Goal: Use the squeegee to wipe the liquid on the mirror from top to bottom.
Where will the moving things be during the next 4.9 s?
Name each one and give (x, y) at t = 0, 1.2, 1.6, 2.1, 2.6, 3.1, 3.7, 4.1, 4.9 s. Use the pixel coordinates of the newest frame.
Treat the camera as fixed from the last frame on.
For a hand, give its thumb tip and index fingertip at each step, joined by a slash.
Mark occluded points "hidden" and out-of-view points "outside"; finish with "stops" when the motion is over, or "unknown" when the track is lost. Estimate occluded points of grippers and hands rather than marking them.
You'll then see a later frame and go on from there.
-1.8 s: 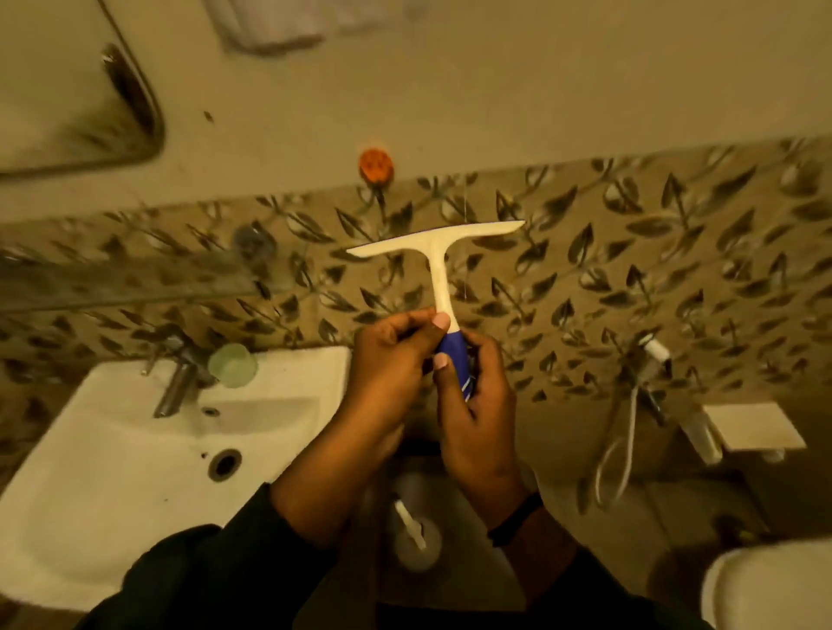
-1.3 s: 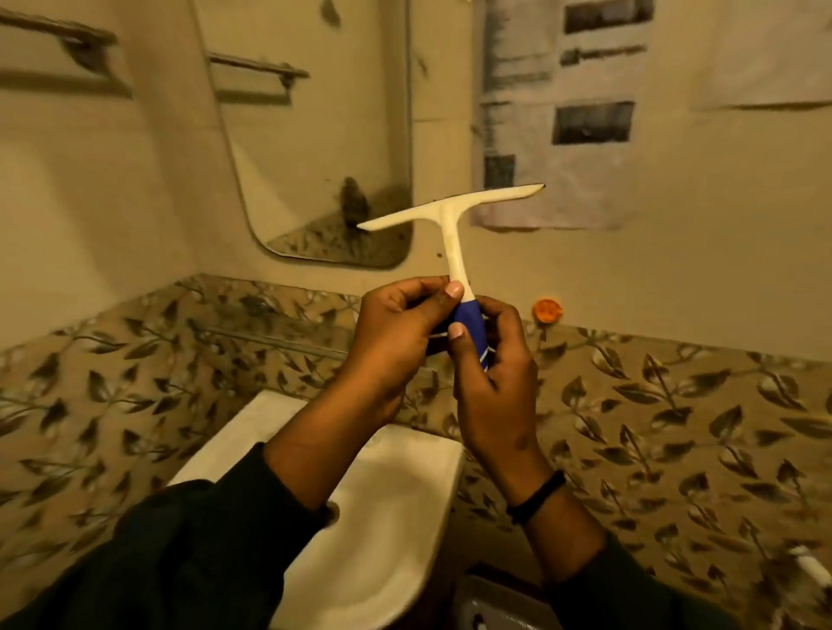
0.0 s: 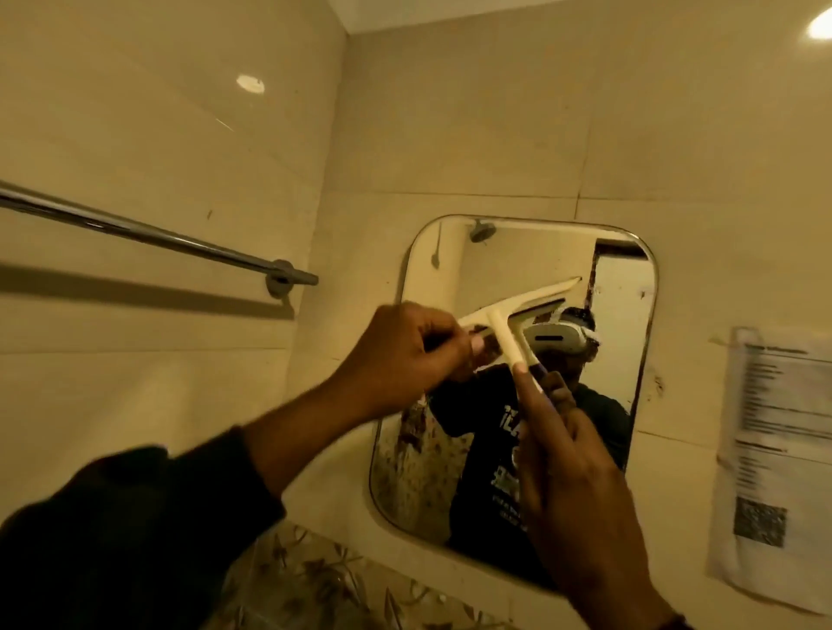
white squeegee with blue handle: (511, 348) (435, 263) (452, 296) (437, 275) (450, 252) (463, 255) (480, 266) (481, 324) (490, 270)
left hand: (477, 341)/(476, 357) (419, 240)/(414, 236) (398, 252)/(411, 245) (400, 251)/(411, 252) (404, 253)/(414, 250) (398, 262)/(411, 255) stops
right hand: (514, 439)/(522, 363) (447, 298)/(444, 254) (460, 339)/(464, 290) (452, 322)/(450, 276) (461, 291)/(461, 245) (462, 292)/(473, 246) (466, 297)/(479, 254) (470, 339)/(471, 312) (484, 277)/(482, 266)

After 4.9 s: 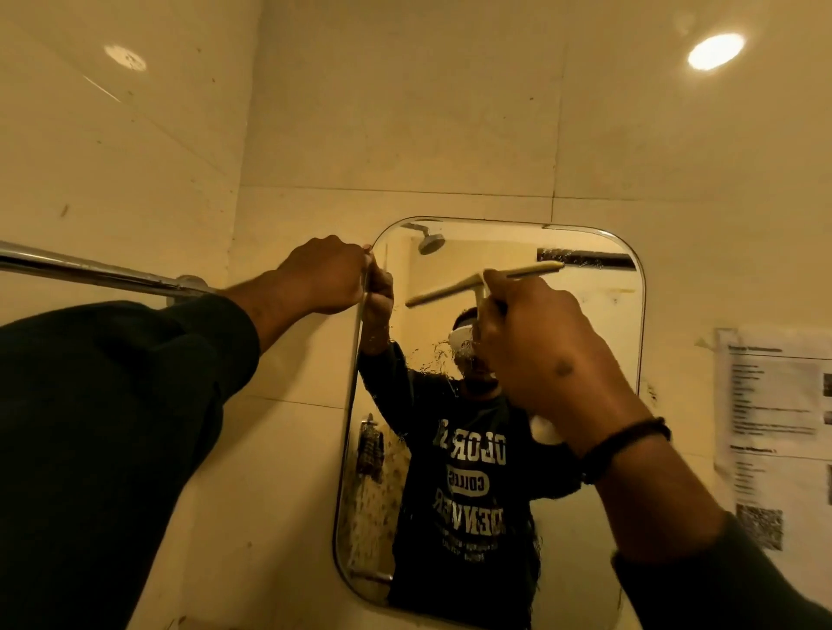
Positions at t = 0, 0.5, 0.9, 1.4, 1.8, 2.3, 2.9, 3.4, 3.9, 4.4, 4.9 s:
white squeegee with blue handle: (489, 281) (510, 234) (437, 234) (557, 253) (512, 250) (612, 259) (639, 328) (626, 397) (544, 291) (499, 300) (469, 306)
right hand: (485, 291)/(475, 275) (507, 240)/(494, 230) (443, 243)/(427, 220) (582, 264)/(550, 237) (516, 253)/(496, 239) (620, 266)/(602, 235) (638, 341)/(619, 310) (622, 414)/(608, 377) (538, 299)/(525, 291) (497, 306)/(489, 283) (466, 321)/(459, 291)

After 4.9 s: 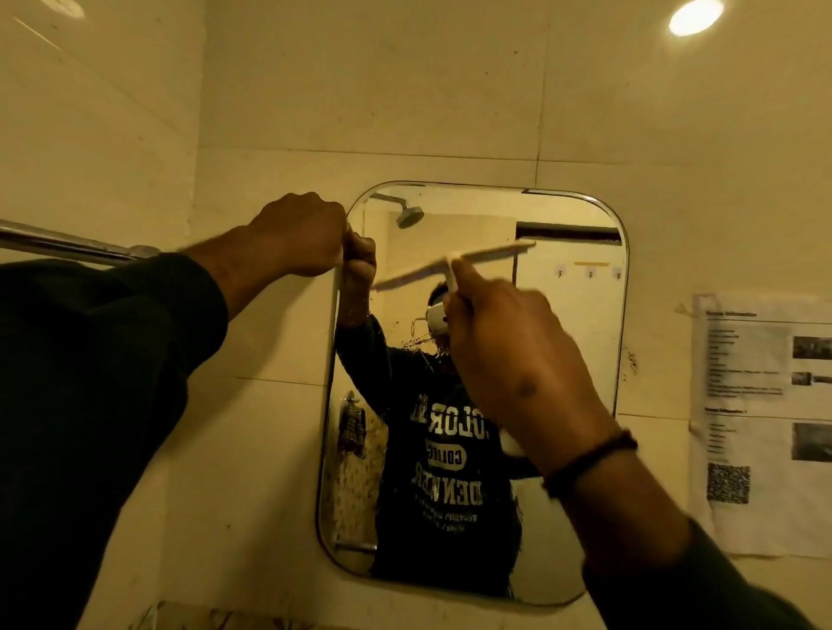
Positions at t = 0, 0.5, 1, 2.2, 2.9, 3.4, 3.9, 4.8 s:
white squeegee with blue handle: (454, 273) (424, 338) (432, 345) (434, 259) (448, 227) (584, 247) (432, 274) (589, 210)
left hand: (334, 238)/(339, 230) (335, 239)/(342, 231) (336, 237)/(343, 232) (342, 246)/(343, 239) (342, 249)/(343, 239) (340, 245)/(346, 238) (348, 252)/(345, 243) (343, 247)/(343, 240)
right hand: (451, 288)/(443, 257) (420, 374)/(419, 313) (433, 389)/(430, 325) (449, 282)/(429, 248) (470, 245)/(445, 219) (620, 274)/(589, 242) (451, 299)/(429, 266) (607, 222)/(586, 191)

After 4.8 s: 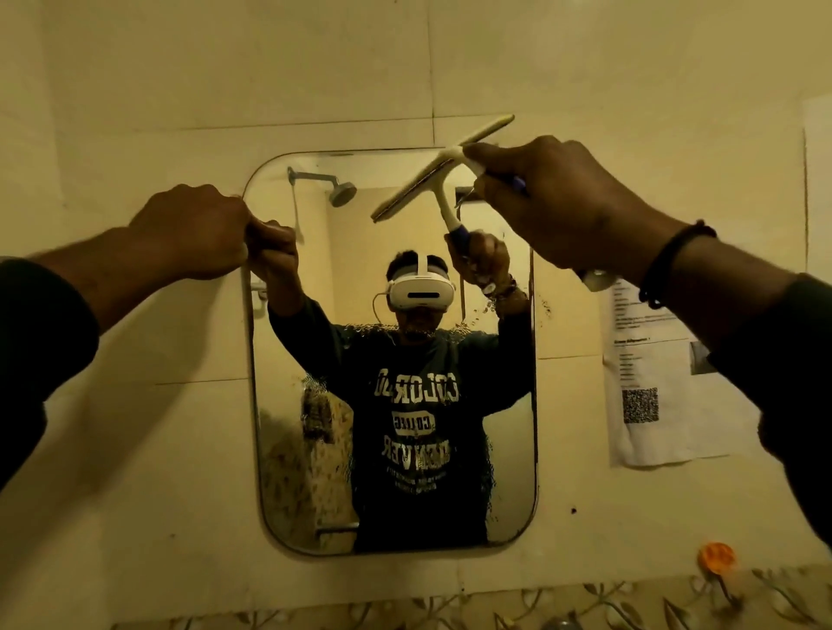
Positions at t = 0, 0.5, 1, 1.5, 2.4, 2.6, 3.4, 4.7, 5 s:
white squeegee with blue handle: (471, 161) (576, 287) (386, 325) (289, 362) (356, 350) (378, 352) (417, 334) (531, 348) (396, 329)
left hand: (238, 231)/(240, 223) (240, 234)/(240, 225) (243, 238)/(235, 230) (246, 239)/(242, 229) (245, 244)/(239, 232) (243, 242)/(237, 231) (240, 249)/(229, 237) stops
right hand: (486, 172)/(467, 142) (607, 329)/(579, 279) (427, 378)/(385, 305) (318, 386)/(263, 341) (389, 379)/(341, 328) (417, 381)/(365, 325) (463, 364)/(416, 313) (547, 386)/(527, 325) (415, 364)/(384, 304)

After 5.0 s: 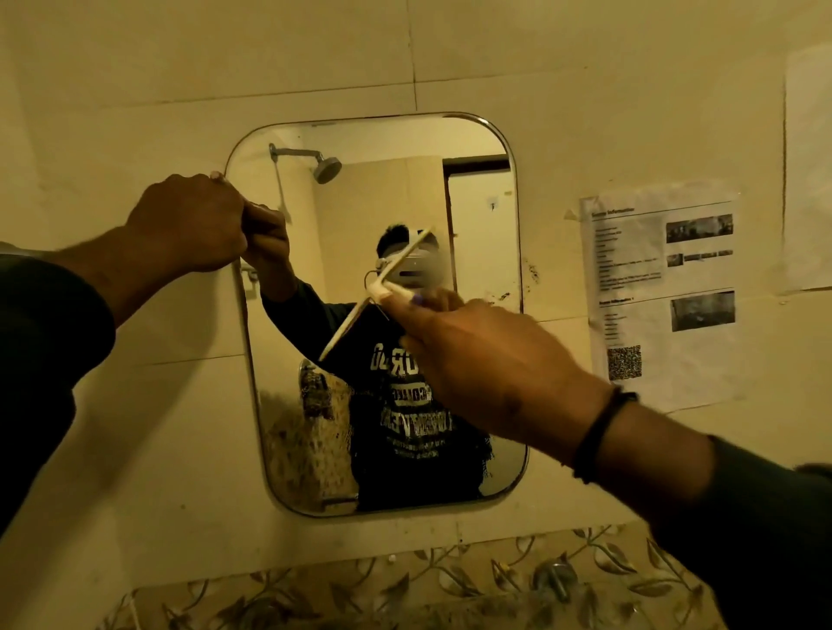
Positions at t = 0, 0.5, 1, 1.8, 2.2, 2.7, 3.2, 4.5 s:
white squeegee with blue handle: (386, 295) (433, 369) (405, 326) (483, 308) (486, 326) (489, 389) (300, 362) (232, 431)
left hand: (231, 226)/(220, 217) (228, 227)/(217, 220) (228, 231)/(217, 223) (229, 232)/(214, 218) (232, 233)/(221, 225) (231, 234)/(217, 220) (220, 275)/(231, 224) (215, 249)/(225, 232)
right hand: (406, 328)/(373, 271) (473, 400)/(424, 341) (431, 363)/(397, 310) (488, 347)/(474, 296) (490, 361)/(482, 301) (485, 442)/(483, 374) (314, 405)/(306, 337) (258, 457)/(228, 404)

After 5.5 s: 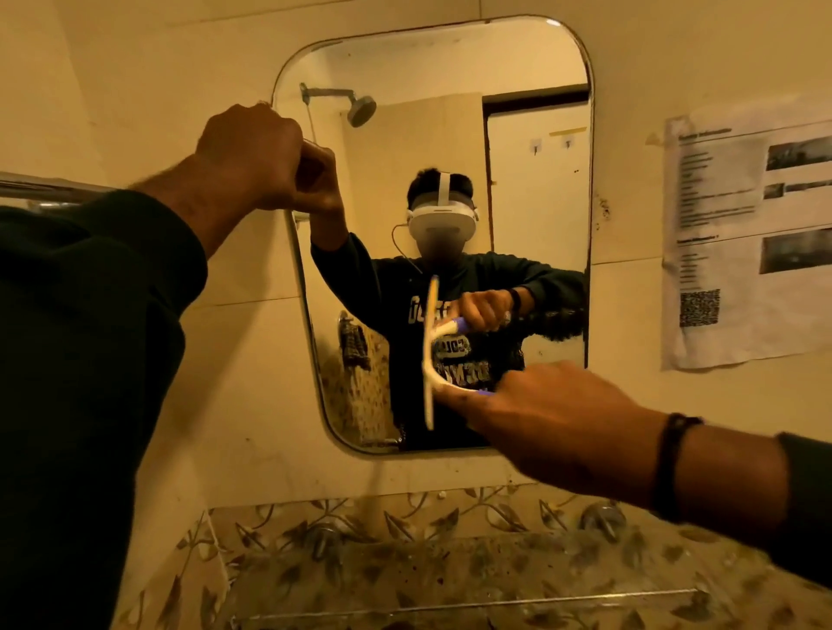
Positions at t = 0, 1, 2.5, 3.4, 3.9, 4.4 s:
white squeegee with blue handle: (441, 386) (525, 382) (553, 300) (592, 419) (585, 367) (601, 350)
left hand: (306, 198)/(285, 167) (313, 204)/(280, 163) (294, 204)/(276, 171) (302, 217)/(266, 145) (312, 209)/(266, 127) (307, 208)/(269, 124)
right hand: (478, 408)/(431, 365) (546, 409)/(505, 371) (565, 324)/(542, 285) (599, 450)/(582, 405) (592, 405)/(585, 357) (598, 422)/(612, 351)

